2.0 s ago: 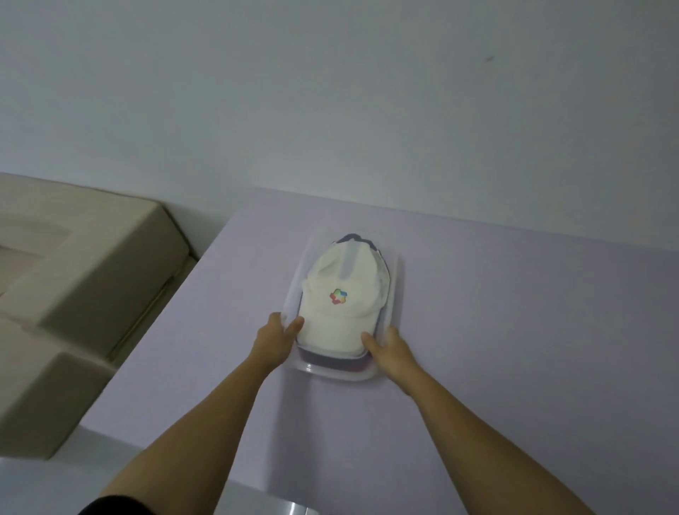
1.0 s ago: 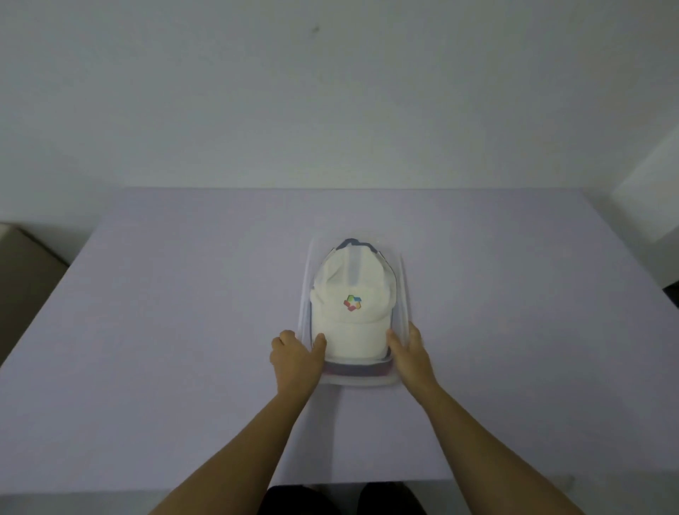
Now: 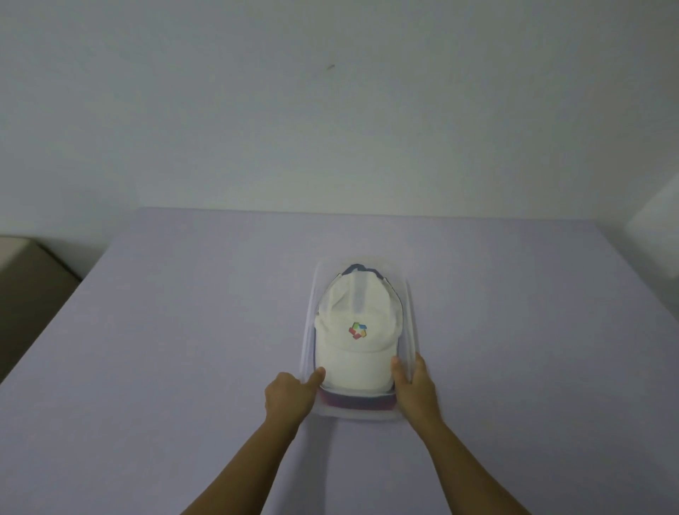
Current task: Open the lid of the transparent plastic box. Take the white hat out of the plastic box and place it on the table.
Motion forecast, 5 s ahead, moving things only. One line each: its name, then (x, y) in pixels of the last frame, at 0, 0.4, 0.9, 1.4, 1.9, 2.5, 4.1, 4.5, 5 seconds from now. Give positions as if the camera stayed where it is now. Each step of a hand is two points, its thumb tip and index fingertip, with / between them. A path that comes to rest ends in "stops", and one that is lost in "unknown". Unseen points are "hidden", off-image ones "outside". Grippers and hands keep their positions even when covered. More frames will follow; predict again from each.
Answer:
transparent plastic lid: (360, 333) (360, 331) (359, 328) (334, 291) (250, 323) (265, 336) stops
white cap with colorful logo: (359, 330) (359, 330) (359, 330) (359, 330) (359, 330) (359, 330) (355, 320) (394, 280) (430, 279)
left hand: (319, 366)/(300, 394) (319, 366)/(302, 394) (321, 364)/(297, 380) (280, 320)/(265, 307) (199, 343)/(190, 335) (216, 370)/(210, 371) (316, 331)/(311, 329) (348, 277)/(353, 264) unknown
right hand: (393, 359)/(411, 352) (395, 357)/(410, 354) (397, 355)/(406, 354) (402, 363)/(411, 351) (408, 378)/(417, 348) (407, 378)/(417, 348) (371, 371)/(353, 322) (422, 323)/(417, 286) unknown

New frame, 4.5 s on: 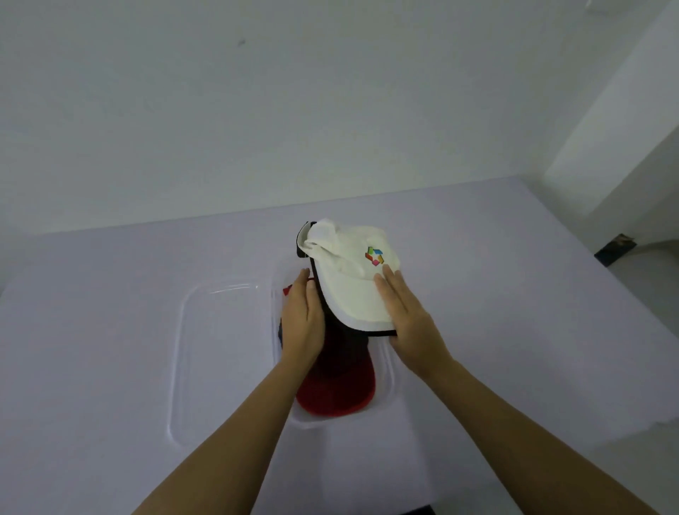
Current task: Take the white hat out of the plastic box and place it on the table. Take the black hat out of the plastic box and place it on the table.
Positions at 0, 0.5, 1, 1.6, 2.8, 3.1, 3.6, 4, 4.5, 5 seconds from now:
white cap with colorful logo: (355, 273) (388, 263) (413, 256) stops
black cap with dark red brim: (335, 356) (335, 356) (335, 356) (329, 345) (335, 338) (336, 336) (334, 333) (329, 322) (345, 265) (458, 347)

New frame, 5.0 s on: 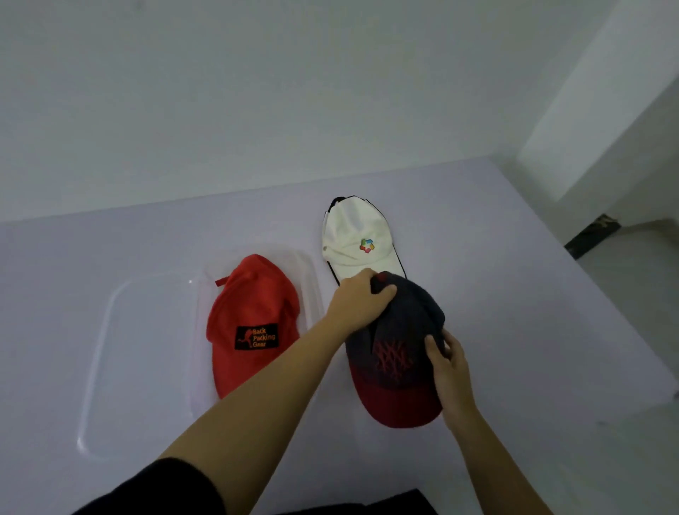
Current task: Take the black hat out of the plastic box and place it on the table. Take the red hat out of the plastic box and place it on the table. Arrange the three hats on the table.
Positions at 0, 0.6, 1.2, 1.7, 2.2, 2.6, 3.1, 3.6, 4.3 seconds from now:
black cap with dark red brim: (395, 348) (392, 370) (397, 360) (397, 360) (397, 360) (397, 360) (397, 360) (393, 366) (386, 350)
red cap with black patch: (253, 329) (253, 329) (246, 343) (260, 275) (507, 286) (490, 300) (471, 287) stops
left hand: (394, 284)/(381, 282) (320, 272)/(309, 250) (221, 303)/(222, 305) (230, 214)/(244, 219) (470, 239)/(472, 236) (462, 270)/(459, 267) (449, 278)/(442, 257) (420, 424)/(395, 373) (383, 432)/(391, 361)
right hand: (425, 335)/(434, 327) (372, 309)/(380, 288) (268, 313)/(284, 280) (297, 240)/(320, 208) (532, 248)/(540, 229) (510, 269)/(512, 253) (489, 291)/(488, 271) (432, 424)/(427, 354) (440, 407)/(431, 360)

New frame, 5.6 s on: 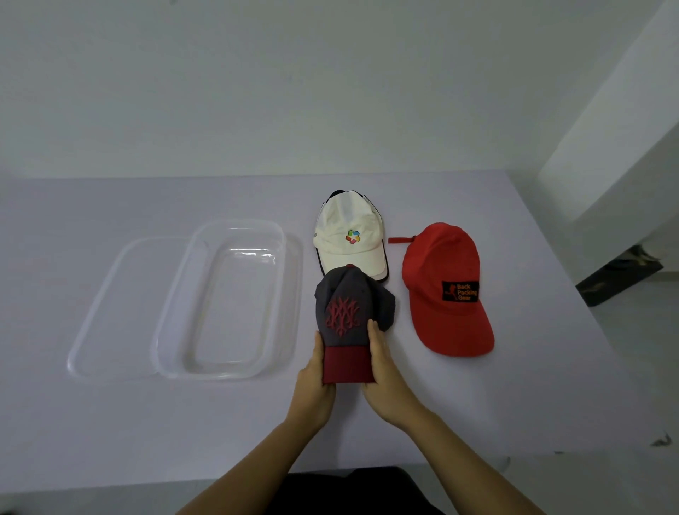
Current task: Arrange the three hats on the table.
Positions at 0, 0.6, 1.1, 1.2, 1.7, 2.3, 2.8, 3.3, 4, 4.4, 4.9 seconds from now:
black cap with dark red brim: (349, 322) (349, 320) (351, 320) (358, 319) (354, 312) (357, 316) (342, 336) (353, 342) (350, 361) stops
left hand: (332, 356)/(338, 324) (335, 363)/(321, 316) (337, 375)/(336, 319) (337, 368)/(336, 314) (348, 339)/(345, 311) (309, 333)/(300, 285) (335, 274)/(342, 277) (363, 273)/(366, 275) (347, 319)/(346, 304) (325, 305)/(318, 308) (316, 312)/(316, 326)
right hand: (352, 368)/(371, 316) (357, 354)/(370, 316) (365, 359)/(379, 309) (371, 360)/(386, 313) (352, 356)/(373, 315) (374, 360)/(366, 315) (392, 381)/(373, 330) (379, 295)/(365, 292) (372, 317)/(375, 328) (385, 317)/(383, 333) (376, 310)/(388, 327)

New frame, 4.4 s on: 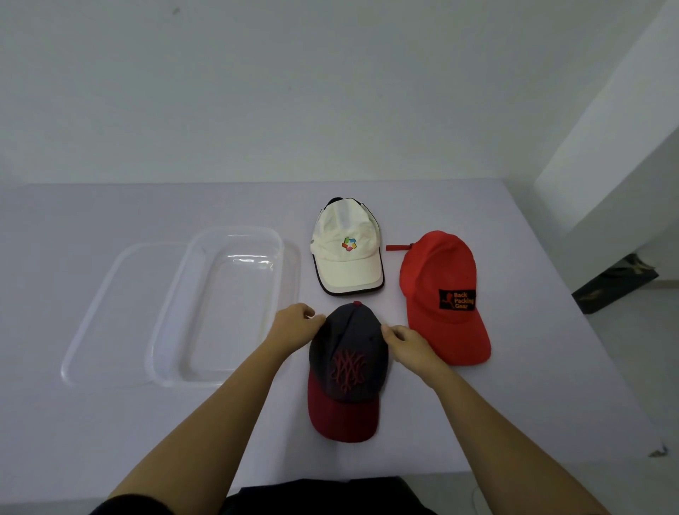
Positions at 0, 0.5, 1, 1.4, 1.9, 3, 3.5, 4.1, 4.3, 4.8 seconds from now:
black cap with dark red brim: (347, 370) (347, 366) (346, 366) (343, 363) (341, 355) stops
left hand: (322, 313)/(315, 315) (312, 320)/(313, 333) (324, 317)/(318, 333) (317, 313)/(314, 325) (312, 307)/(303, 303) (451, 354)/(435, 307) (439, 349)/(425, 313) (439, 332)/(422, 305) (438, 344)/(420, 304) (438, 340)/(422, 301)
right hand: (382, 325)/(380, 341) (373, 318)/(385, 335) (371, 319)/(377, 335) (366, 321)/(375, 338) (369, 322)/(376, 316) (476, 359)/(481, 334) (470, 362)/(473, 331) (464, 333)/(460, 314) (470, 347)/(467, 320) (456, 332)/(460, 305)

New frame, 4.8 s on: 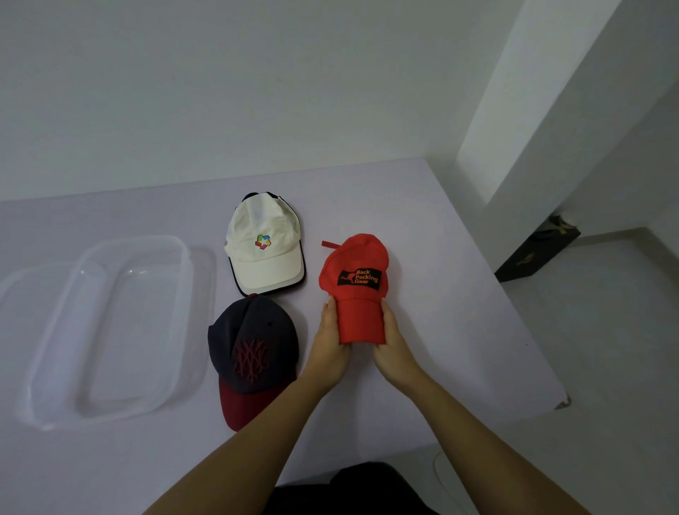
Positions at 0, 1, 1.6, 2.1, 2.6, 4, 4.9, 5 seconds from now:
red cap with black patch: (356, 287) (366, 314) (353, 311) (357, 351) (358, 354) (358, 342) stops
left hand: (348, 332)/(332, 294) (340, 289)/(318, 261) (339, 262)/(342, 281) (353, 281)/(342, 290) (329, 308)/(324, 313) (322, 278)/(313, 273) (245, 274)/(250, 255) (254, 280)/(252, 258)
right hand: (362, 321)/(366, 293) (390, 374)/(381, 320) (404, 325)/(411, 291) (379, 282)/(378, 304) (396, 315)/(391, 311) (398, 272)/(401, 266) (292, 290)/(289, 254) (286, 282)/(289, 253)

